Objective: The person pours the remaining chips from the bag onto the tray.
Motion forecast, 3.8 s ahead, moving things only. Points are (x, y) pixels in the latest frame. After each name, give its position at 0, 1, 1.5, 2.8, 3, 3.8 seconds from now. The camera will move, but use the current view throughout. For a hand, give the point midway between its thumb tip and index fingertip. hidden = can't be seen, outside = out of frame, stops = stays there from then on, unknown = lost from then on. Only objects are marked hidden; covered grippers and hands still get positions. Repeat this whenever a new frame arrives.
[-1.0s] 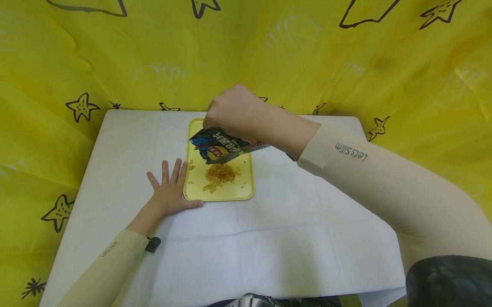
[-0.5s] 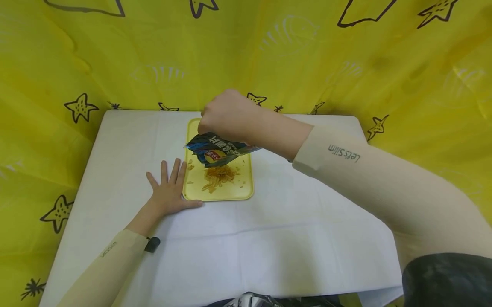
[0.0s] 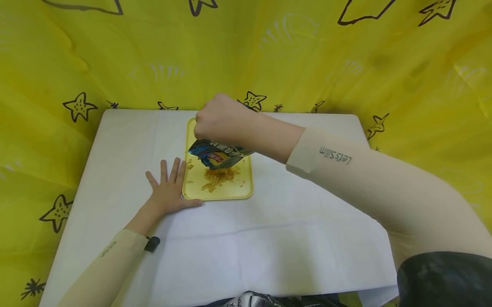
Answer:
blue and black Lay's chip bag: (219, 151) (218, 149) (225, 145) (271, 127) (282, 128) (292, 140)
right hand: (213, 135) (210, 133) (220, 131) (311, 119) (317, 124) (324, 142)

